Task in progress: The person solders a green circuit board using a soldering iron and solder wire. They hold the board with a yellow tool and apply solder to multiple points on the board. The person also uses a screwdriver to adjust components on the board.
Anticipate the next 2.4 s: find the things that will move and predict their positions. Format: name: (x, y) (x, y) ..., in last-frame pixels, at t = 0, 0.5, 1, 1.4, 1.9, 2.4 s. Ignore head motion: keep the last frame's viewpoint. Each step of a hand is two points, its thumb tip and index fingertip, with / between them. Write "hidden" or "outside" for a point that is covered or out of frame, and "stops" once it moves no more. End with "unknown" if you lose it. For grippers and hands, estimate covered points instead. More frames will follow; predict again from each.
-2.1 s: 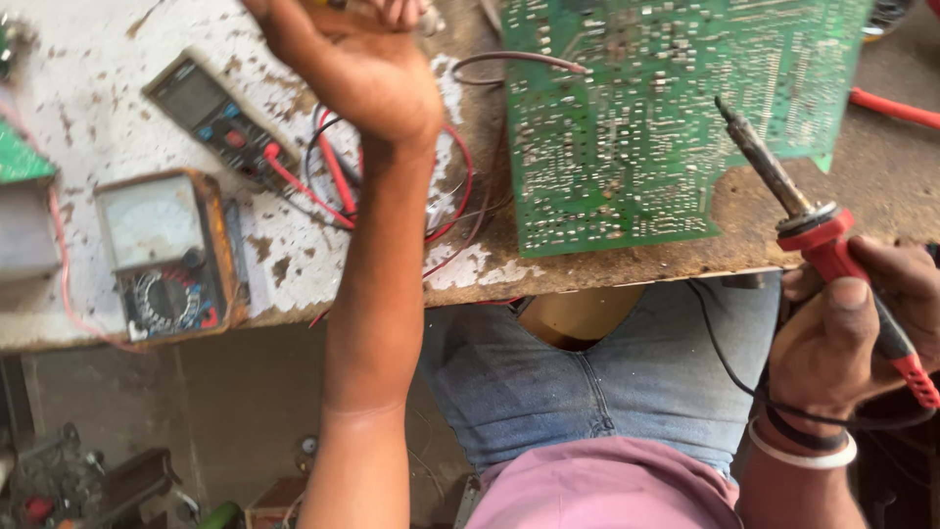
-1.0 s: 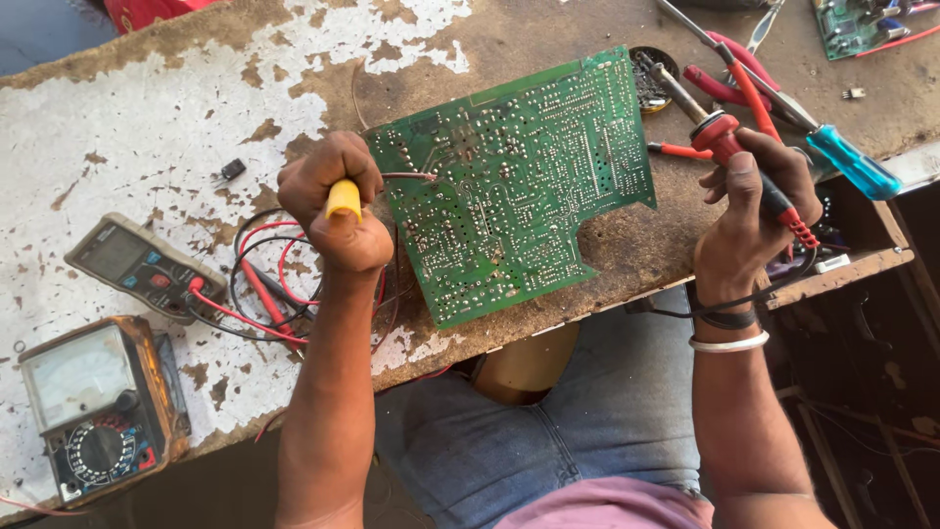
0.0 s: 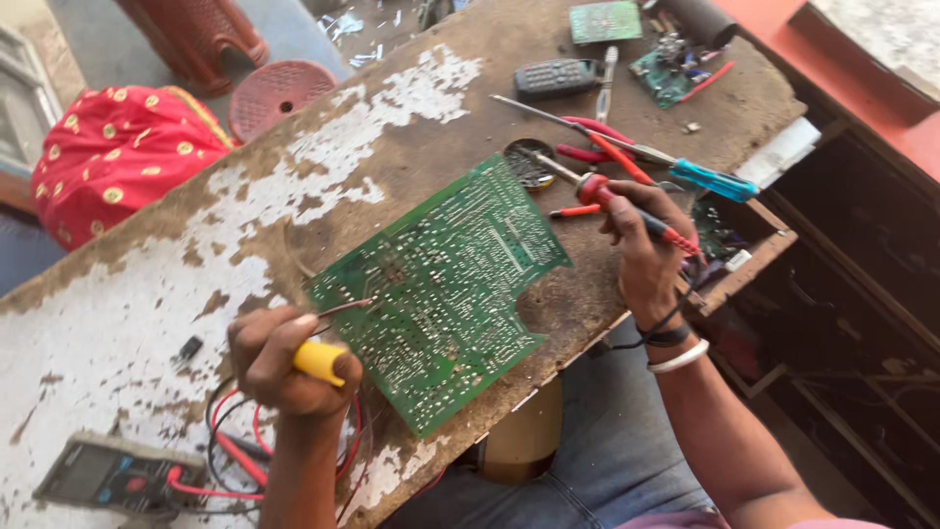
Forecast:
red and black soldering iron: (598, 191) (591, 186) (607, 185) (592, 188) (566, 189) (589, 180)
yellow desoldering pump: (314, 360) (316, 347) (346, 374) (344, 361) (346, 355) (306, 350)
left hand: (343, 345)/(300, 320) (340, 336)/(313, 307) (360, 337)/(336, 334) (360, 329)/(334, 320) (356, 350)/(338, 319) (337, 336)/(301, 307)
right hand: (616, 198)/(610, 186) (608, 192)/(601, 180) (618, 191)/(617, 185) (598, 196)/(601, 185) (574, 213)/(575, 197) (610, 209)/(593, 207)

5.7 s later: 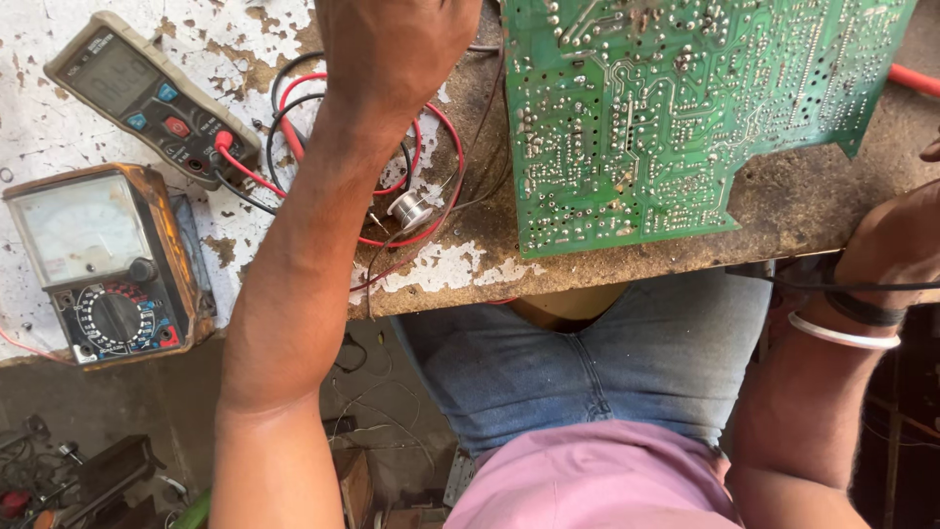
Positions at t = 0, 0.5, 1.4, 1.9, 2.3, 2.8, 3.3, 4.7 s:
right hand: outside/(910, 169) outside/(909, 165) outside outside unknown

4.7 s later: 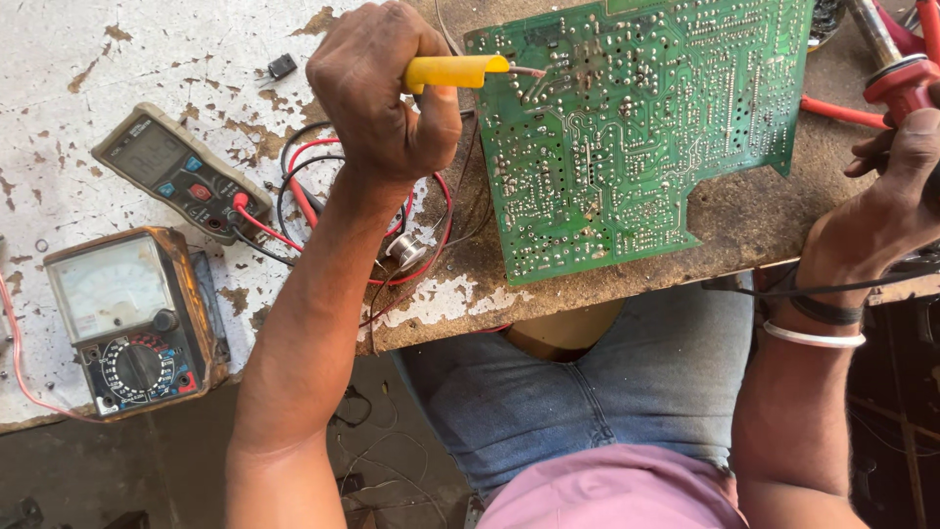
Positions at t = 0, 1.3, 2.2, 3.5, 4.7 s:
red and black soldering iron: (906, 91) (900, 95) (819, 304) (711, 291) (720, 289)
yellow desoldering pump: (433, 72) (429, 63) (444, 74) (407, 79) (592, 117)
left hand: (449, 62)/(431, 72) (437, 72)/(430, 62) (447, 76)/(436, 61) (437, 71)/(424, 82) (624, 145)/(629, 134)
right hand: (920, 141)/(897, 113) (911, 142)/(877, 131) (877, 342)/(846, 312) (709, 323)/(734, 299) (726, 320)/(752, 287)

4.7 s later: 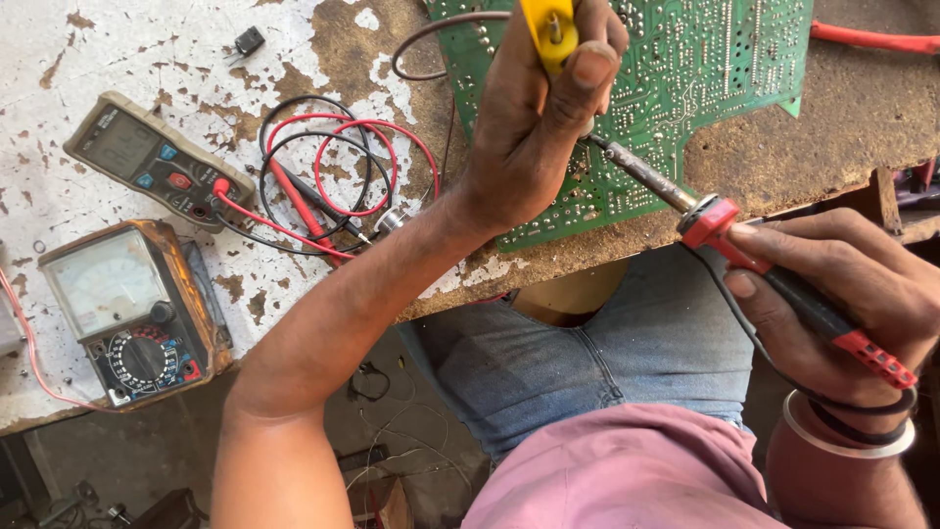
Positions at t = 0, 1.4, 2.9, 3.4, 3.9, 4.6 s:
red and black soldering iron: (717, 231) (931, 5) (757, 139) (765, 133) (778, 118) (763, 147)
yellow desoldering pump: (555, 44) hidden hidden hidden hidden outside
left hand: (589, 69)/(601, 62) outside outside outside outside outside
right hand: (725, 262)/(751, 225) (929, 62)/(928, 36) (766, 171)/(788, 149) (782, 167)/(801, 141) (805, 151)/(816, 125) (794, 175)/(802, 145)

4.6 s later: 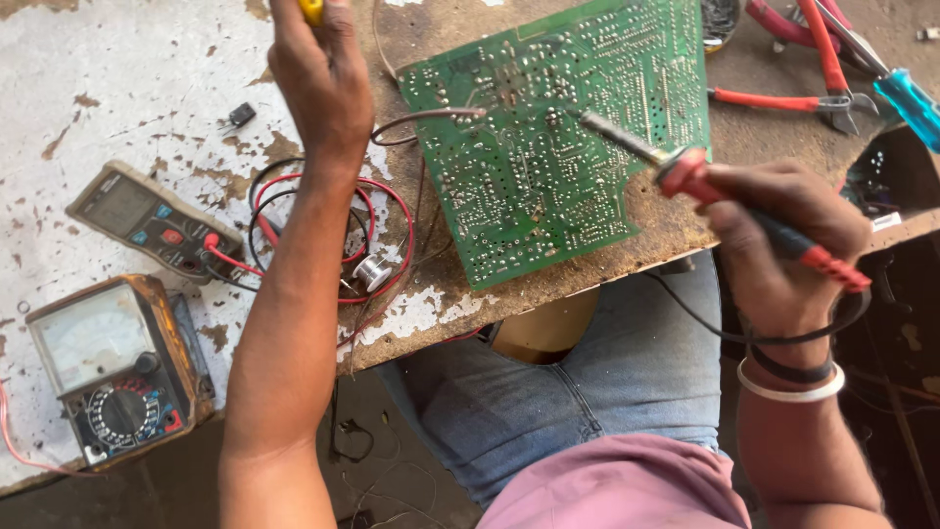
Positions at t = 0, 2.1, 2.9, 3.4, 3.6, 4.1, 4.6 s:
red and black soldering iron: (690, 176) (795, 63) (773, 55) (781, 51) (768, 50) (765, 60) (823, 165)
yellow desoldering pump: (311, 9) hidden (303, 65) (302, 53) (289, 55) (506, 215) (450, 83)
left hand: outside (338, 36)/(329, 77) (326, 44)/(310, 93) (321, 41)/(314, 56) (307, 67)/(285, 42) (522, 192)/(494, 148) (495, 99)/(449, 45)
right hand: (718, 197)/(720, 172) (787, 81)/(778, 70) (783, 67)/(786, 53) (790, 69)/(779, 52) (778, 76)/(786, 55) (769, 68)/(777, 63) (851, 191)/(844, 168)

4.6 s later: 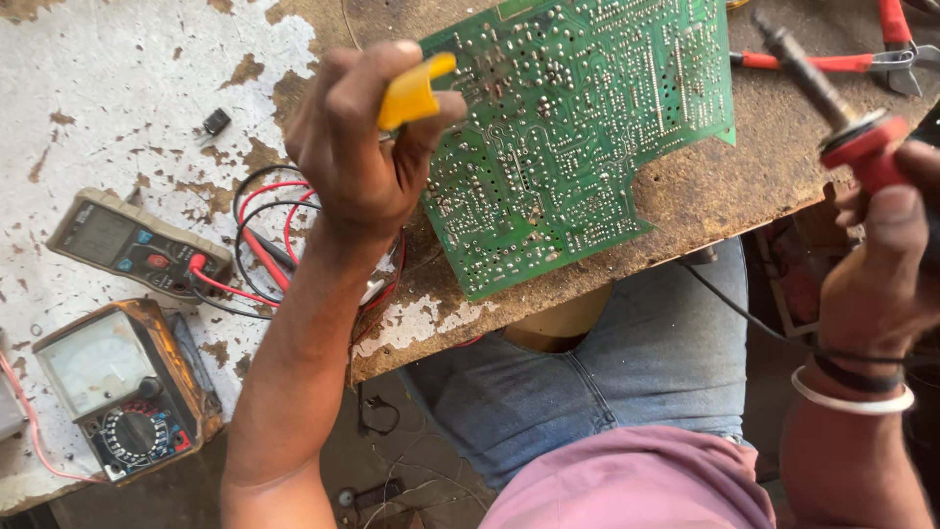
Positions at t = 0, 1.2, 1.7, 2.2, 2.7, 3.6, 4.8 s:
red and black soldering iron: (872, 154) (782, 160) (811, 74) (790, 81) (802, 74) (807, 85) outside
yellow desoldering pump: (407, 97) (328, 32) (332, 20) (337, 27) (337, 30) (345, 38) (338, 27)
left hand: (462, 112)/(403, 51) (366, 16)/(343, 14) (373, 15)/(350, 3) (380, 14)/(354, 2) (382, 12)/(366, 17) (394, 25)/(374, 29) (391, 11)/(367, 30)
right hand: (904, 189)/(898, 157) (771, 221)/(803, 183) (797, 155)/(837, 108) (775, 151)/(815, 105) (797, 129)/(836, 99) (814, 126)/(845, 96) outside

